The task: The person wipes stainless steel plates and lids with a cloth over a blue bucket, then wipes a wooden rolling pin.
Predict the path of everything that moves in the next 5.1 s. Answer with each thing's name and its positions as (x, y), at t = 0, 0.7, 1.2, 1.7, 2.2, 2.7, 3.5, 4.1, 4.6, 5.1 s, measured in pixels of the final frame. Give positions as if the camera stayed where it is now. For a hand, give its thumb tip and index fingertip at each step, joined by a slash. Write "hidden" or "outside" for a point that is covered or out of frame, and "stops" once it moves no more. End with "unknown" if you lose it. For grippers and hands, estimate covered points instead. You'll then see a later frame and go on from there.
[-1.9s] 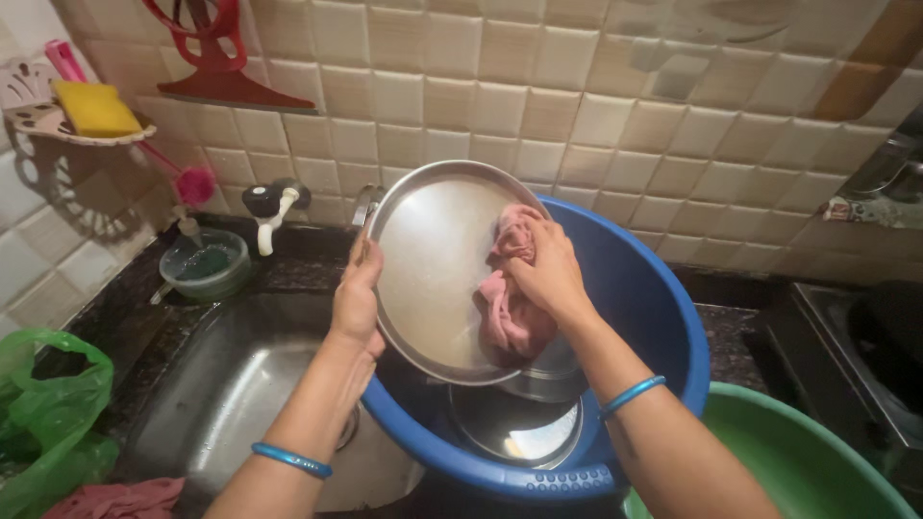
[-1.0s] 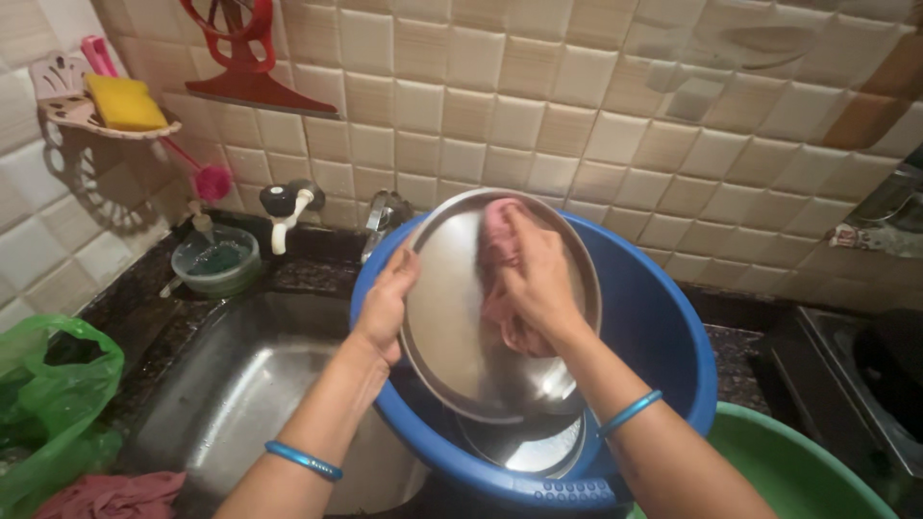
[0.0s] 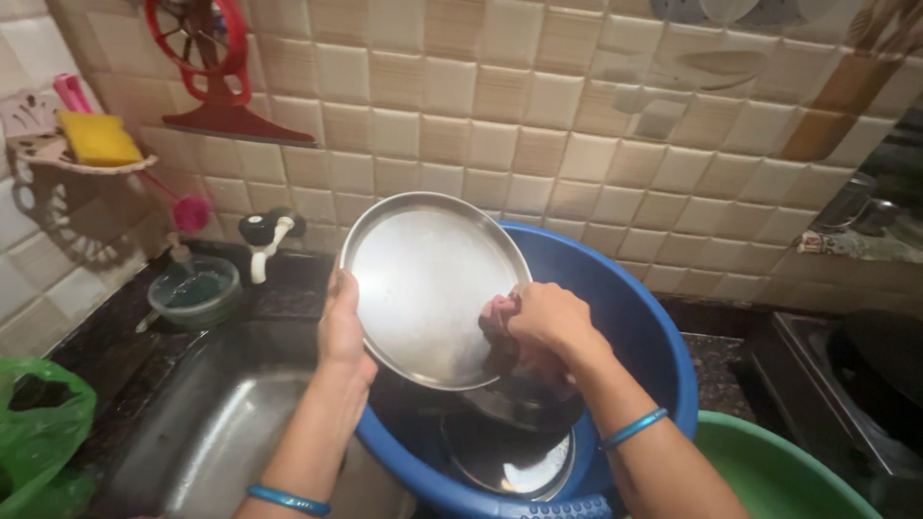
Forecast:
round stainless steel plate: (434, 291) (436, 296) (449, 302) (445, 308) (442, 307) (442, 308) (448, 315) (444, 312) (449, 318) (452, 310)
pink wiping cloth: (512, 332) (471, 365) (475, 329) (473, 326) (477, 326) (455, 331) (443, 325) (437, 327) (494, 323) (434, 357)
left hand: (345, 269)/(355, 249) (351, 268)/(360, 245) (355, 270)/(372, 255) (355, 270)/(371, 257) (356, 268)/(371, 254) (358, 271)/(372, 253) (359, 275)/(376, 264) (360, 270)/(377, 256) (370, 270)/(393, 266) (363, 268)/(379, 258)
right hand: (503, 314)/(508, 311) (466, 360)/(438, 341) (464, 318)/(456, 261) (479, 337)/(461, 281) (472, 340)/(466, 288) (468, 342)/(448, 301) (456, 351)/(432, 297) (452, 357)/(426, 303) (490, 325)/(481, 283) (430, 381)/(397, 339)

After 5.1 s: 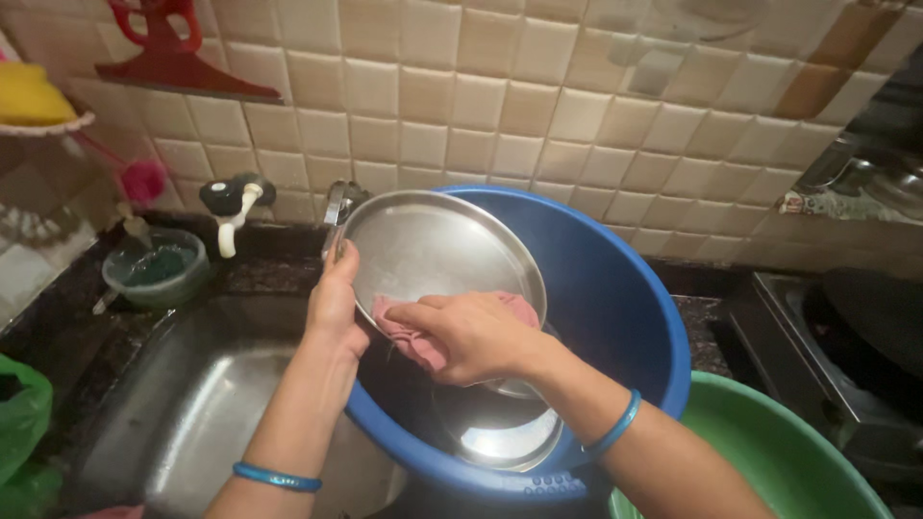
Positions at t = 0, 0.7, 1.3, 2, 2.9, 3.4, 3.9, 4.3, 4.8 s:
round stainless steel plate: (443, 283) (499, 273) (465, 274) (463, 251) (417, 240) (432, 250) (421, 249) (429, 274) (431, 260)
pink wiping cloth: (428, 334) (629, 229) (523, 197) (573, 247) (485, 236) (448, 244) (387, 279) (501, 244) (549, 272)
left hand: (345, 240)/(361, 227) (415, 277)/(399, 242) (402, 272)/(396, 248) (397, 285)/(383, 257) (325, 244)/(376, 228) (334, 248)/(377, 237) (319, 249)/(365, 241) (344, 251)/(388, 242) (322, 251)/(369, 236)
right hand: (425, 360)/(387, 316) (623, 264)/(576, 199) (504, 212)/(504, 185) (573, 200)/(591, 176) (475, 219)/(490, 190) (458, 245)/(455, 195) (397, 298)/(374, 251) (497, 224)/(508, 195) (536, 215)/(539, 221)

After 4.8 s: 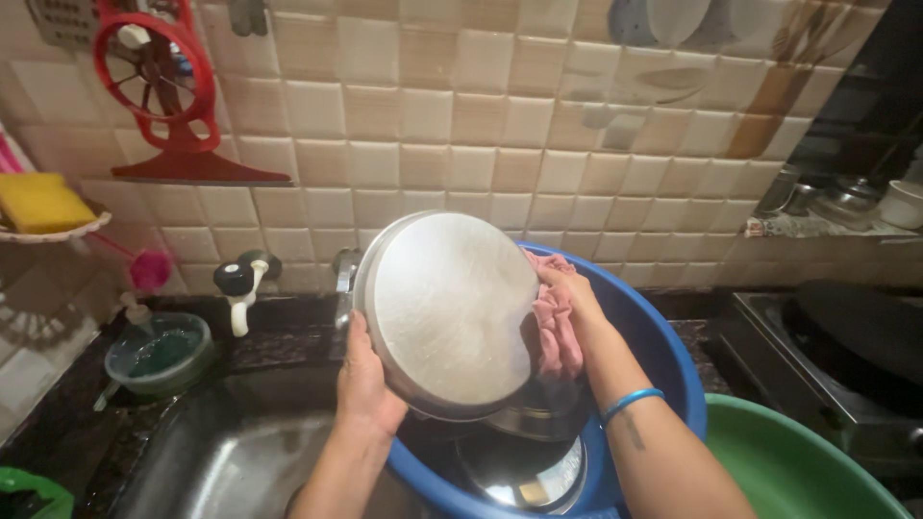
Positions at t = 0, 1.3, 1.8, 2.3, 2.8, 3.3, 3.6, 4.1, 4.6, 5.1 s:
round stainless steel plate: (448, 314) (493, 280) (514, 305) (505, 306) (470, 254) (494, 277) (524, 341) (493, 351) (462, 323) (492, 343)
pink wiping cloth: (555, 314) (601, 309) (487, 271) (555, 261) (578, 315) (619, 278) (628, 246) (579, 270) (466, 342) (499, 291)
left hand: (353, 316)/(392, 298) (390, 276)/(419, 273) (412, 281)/(435, 280) (417, 280)/(440, 287) (355, 288)/(384, 267) (383, 284)/(434, 278) (418, 314)/(444, 308) (420, 299)/(425, 277) (375, 290)/(378, 275) (415, 290)/(428, 269)
right hand: (537, 263)/(539, 268) (598, 253)/(594, 254) (478, 285)/(476, 257) (555, 235)/(574, 211) (581, 238)/(575, 240) (646, 237)/(627, 235) (664, 232)/(652, 227) (622, 240)/(599, 241) (489, 378)/(449, 339) (497, 309)/(494, 266)

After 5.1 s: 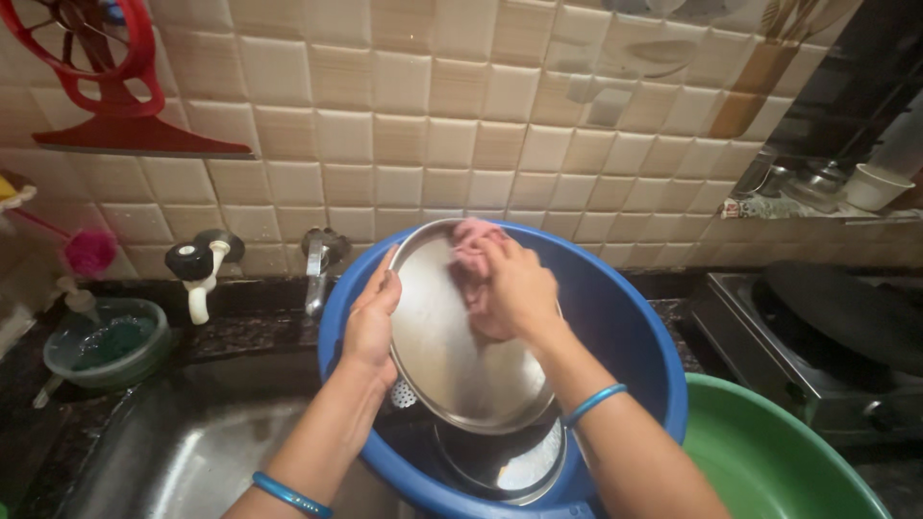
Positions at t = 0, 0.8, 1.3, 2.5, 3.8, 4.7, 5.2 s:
round stainless steel plate: (475, 326) (459, 304) (463, 319) (461, 307) (452, 307) (473, 322) (453, 303)
pink wiping cloth: (480, 271) (510, 301) (444, 362) (468, 330) (517, 296) (440, 321) (488, 374)
left hand: (391, 272)/(404, 249) (364, 267)/(376, 247) (370, 273)/(381, 251) (373, 266)/(384, 240) (361, 267)/(373, 242) (394, 272)/(400, 249) (359, 265)/(368, 237)
right hand: (479, 289)/(475, 244) (521, 299)/(508, 271) (458, 362)/(426, 369) (477, 327)/(426, 301) (517, 286)/(503, 254) (437, 329)/(405, 313) (493, 365)/(476, 377)

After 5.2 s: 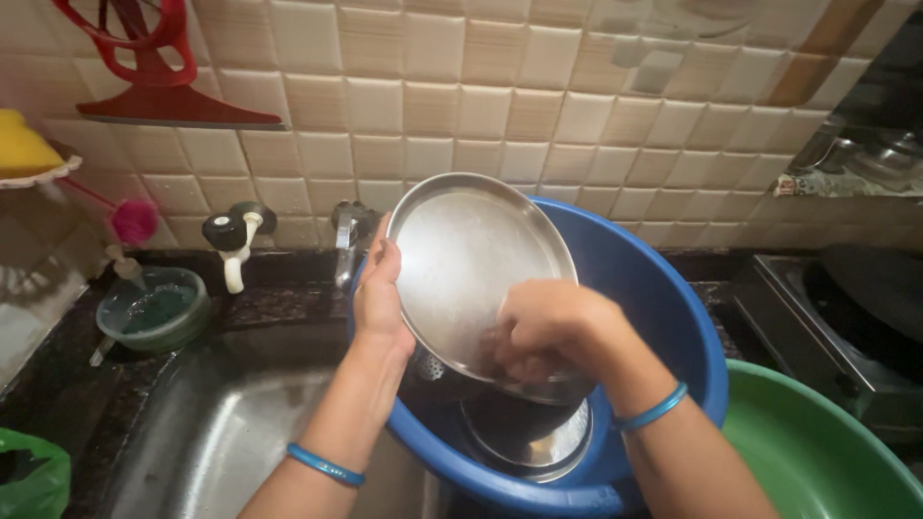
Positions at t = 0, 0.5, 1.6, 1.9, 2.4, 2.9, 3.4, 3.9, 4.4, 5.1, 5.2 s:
round stainless steel plate: (485, 280) (498, 297) (491, 296) (488, 283) (482, 280) (478, 271) (481, 279) (486, 283) (512, 297) (482, 274) (485, 278)
pink wiping cloth: (519, 353) (514, 279) (537, 293) (537, 310) (454, 333) (516, 292) (527, 296) (453, 308) (525, 283) (483, 354) (463, 332)
left hand: (390, 239)/(398, 210) (423, 243)/(439, 216) (418, 245)/(427, 216) (400, 238)/(405, 212) (399, 238)/(403, 211) (393, 236)/(398, 205) (392, 238)/(400, 210) (400, 241)/(405, 212) (446, 248)/(458, 215) (400, 233)/(406, 205) (400, 237)/(406, 211)
right hand: (524, 344)/(507, 355) (508, 252)/(499, 216) (529, 273)/(520, 230) (523, 285)/(518, 246) (451, 353)/(434, 334) (501, 253)/(509, 221) (511, 271)/(502, 231) (462, 319)/(432, 275) (511, 229)/(519, 205) (484, 374)/(477, 367) (461, 338)/(428, 328)

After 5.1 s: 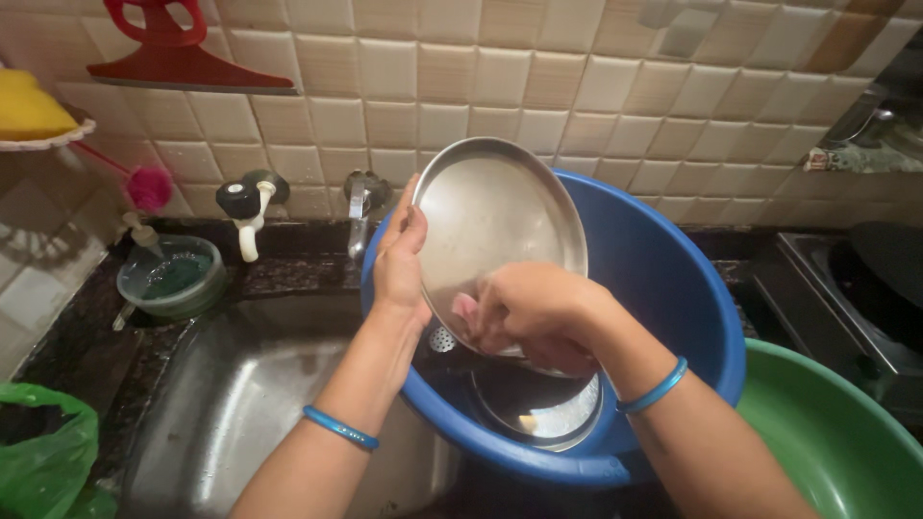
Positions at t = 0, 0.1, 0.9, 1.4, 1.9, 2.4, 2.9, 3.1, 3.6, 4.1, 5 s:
round stainless steel plate: (499, 248) (502, 252) (485, 251) (489, 249) (493, 252) (491, 259) (497, 260) (498, 264) (500, 265) (506, 272) (522, 283)
pink wiping cloth: (498, 329) (478, 306) (566, 312) (520, 350) (555, 278) (537, 283) (530, 289) (552, 283) (550, 284) (484, 297) (514, 286)
left hand: (416, 204)/(422, 175) (416, 208)/(422, 181) (401, 215)/(399, 188) (397, 217)/(400, 194) (399, 216)/(402, 190) (401, 218)/(407, 192) (404, 217)/(410, 194) (406, 217)/(417, 191) (407, 217)/(414, 193) (428, 220)/(430, 194) (443, 219)/(460, 189)
right hand: (498, 349)/(491, 342) (477, 312)/(444, 301) (551, 300)/(567, 292) (491, 331)/(467, 316) (536, 244)/(560, 217) (524, 255)/(516, 221) (515, 264)/(495, 234) (543, 247)/(540, 220) (543, 251)/(533, 222) (457, 277)/(441, 257) (496, 259)/(474, 211)

